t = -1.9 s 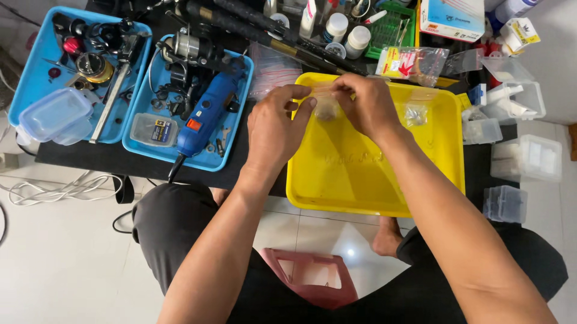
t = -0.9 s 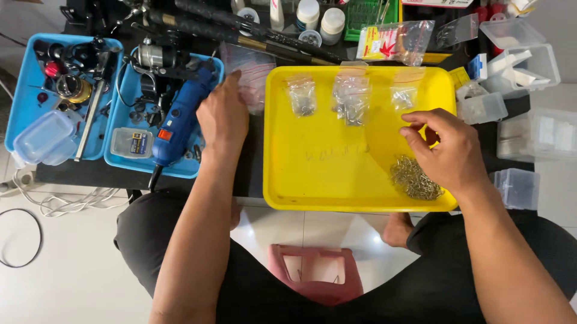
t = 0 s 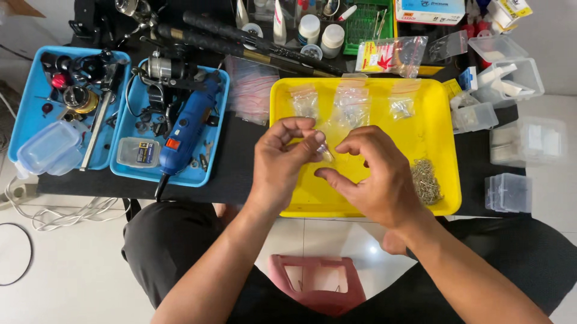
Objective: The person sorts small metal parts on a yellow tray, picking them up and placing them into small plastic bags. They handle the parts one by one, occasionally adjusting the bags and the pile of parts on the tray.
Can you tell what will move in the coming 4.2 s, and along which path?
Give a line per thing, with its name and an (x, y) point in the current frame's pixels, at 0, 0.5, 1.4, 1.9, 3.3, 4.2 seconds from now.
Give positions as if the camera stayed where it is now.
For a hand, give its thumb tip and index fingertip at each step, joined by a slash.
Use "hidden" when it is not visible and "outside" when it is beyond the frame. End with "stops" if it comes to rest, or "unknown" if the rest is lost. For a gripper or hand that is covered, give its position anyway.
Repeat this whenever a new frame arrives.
small clear zip bag: (319, 148) (327, 143) (332, 147) (335, 152) (334, 162) (326, 154)
left hand: (321, 137)/(312, 124) (334, 154)/(334, 129) (345, 158)/(338, 149) (341, 162)/(338, 161) (352, 176)/(346, 143) (347, 167)/(340, 134)
right hand: (322, 168)/(342, 148) (350, 149)/(344, 150) (345, 161)/(347, 155) (349, 156)/(351, 143) (347, 155)/(346, 156) (357, 143)/(352, 145)

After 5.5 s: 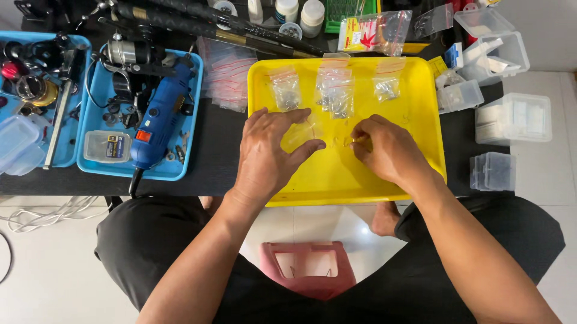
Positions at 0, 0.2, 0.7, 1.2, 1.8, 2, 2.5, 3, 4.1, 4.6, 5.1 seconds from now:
small clear zip bag: (304, 132) (306, 134) (325, 143) (322, 139) (305, 128) (314, 133) (307, 129) (306, 130) (309, 128) (305, 127) (308, 132)
left hand: (318, 142)/(305, 112) (321, 144)/(308, 114) (342, 158)/(331, 125) (341, 158)/(332, 121) (326, 142)/(313, 104) (333, 149)/(321, 112) (329, 142)/(317, 108) (327, 142)/(313, 108) (327, 144)/(317, 109) (323, 141)/(312, 106) (327, 146)/(318, 110)
right hand: (354, 143)/(355, 134) (352, 144)/(354, 136) (349, 139)/(350, 133) (350, 131)/(348, 129) (348, 145)/(347, 138) (346, 127)/(347, 122) (341, 134)/(339, 125) (335, 146)/(333, 138) (347, 121)/(351, 115) (338, 144)/(336, 139) (333, 126)/(329, 122)

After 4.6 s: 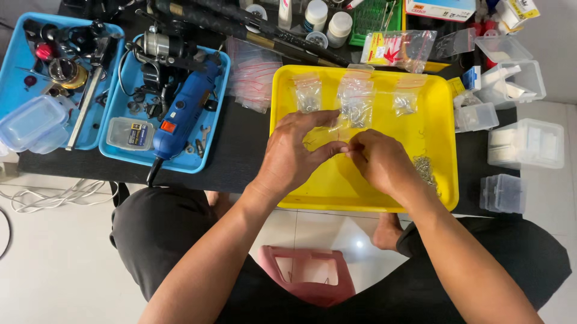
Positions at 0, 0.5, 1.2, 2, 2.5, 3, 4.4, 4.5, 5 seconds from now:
small clear zip bag: (328, 132) (331, 137) (317, 126) (316, 121) (309, 114) (327, 137) (314, 127) (319, 132) (312, 124)
left hand: (345, 147)/(337, 113) (349, 153)/(342, 117) (335, 137)/(326, 107) (332, 134)/(324, 101) (326, 127)/(314, 93) (343, 150)/(339, 117) (331, 134)/(324, 102) (337, 139)/(330, 108) (330, 135)/(324, 102)
right hand: (354, 153)/(353, 147) (357, 133)/(354, 129) (346, 153)/(344, 151) (347, 135)/(344, 132) (350, 150)/(349, 145) (364, 132)/(366, 129) (349, 134)/(351, 133) (353, 125)/(359, 123) (348, 136)/(343, 127)

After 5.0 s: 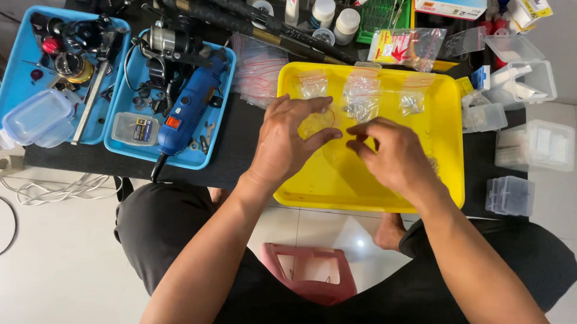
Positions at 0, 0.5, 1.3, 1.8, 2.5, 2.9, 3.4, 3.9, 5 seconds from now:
small clear zip bag: (318, 121) (316, 118) (309, 111) (313, 116) (305, 107) (310, 112) (328, 130) (355, 121) (394, 131)
left hand: (337, 133)/(332, 99) (333, 127)/(326, 93) (326, 121)/(316, 88) (329, 125)/(322, 92) (324, 120)/(312, 84) (328, 124)/(317, 88) (346, 141)/(339, 111) (345, 136)/(343, 127) (281, 81)/(284, 78)
right hand: (355, 135)/(350, 125) (345, 157)/(341, 153) (329, 152)/(325, 139) (340, 148)/(338, 144) (321, 150)/(318, 140) (328, 155)/(325, 152) (357, 120)/(351, 116) (374, 124)/(376, 103) (405, 129)/(410, 112)

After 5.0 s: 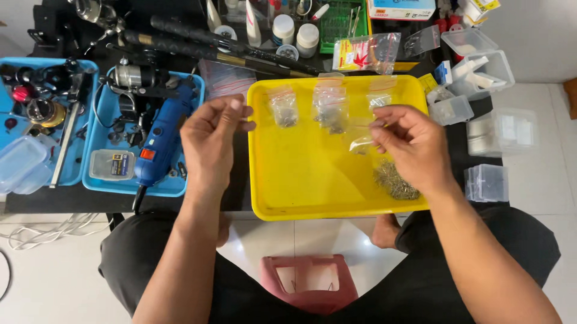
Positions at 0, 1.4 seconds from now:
small clear zip bag: (363, 136) (380, 103)
left hand: (242, 104)/(247, 101) (260, 110)/(261, 105)
right hand: (371, 133)/(373, 117) (369, 146)/(371, 152)

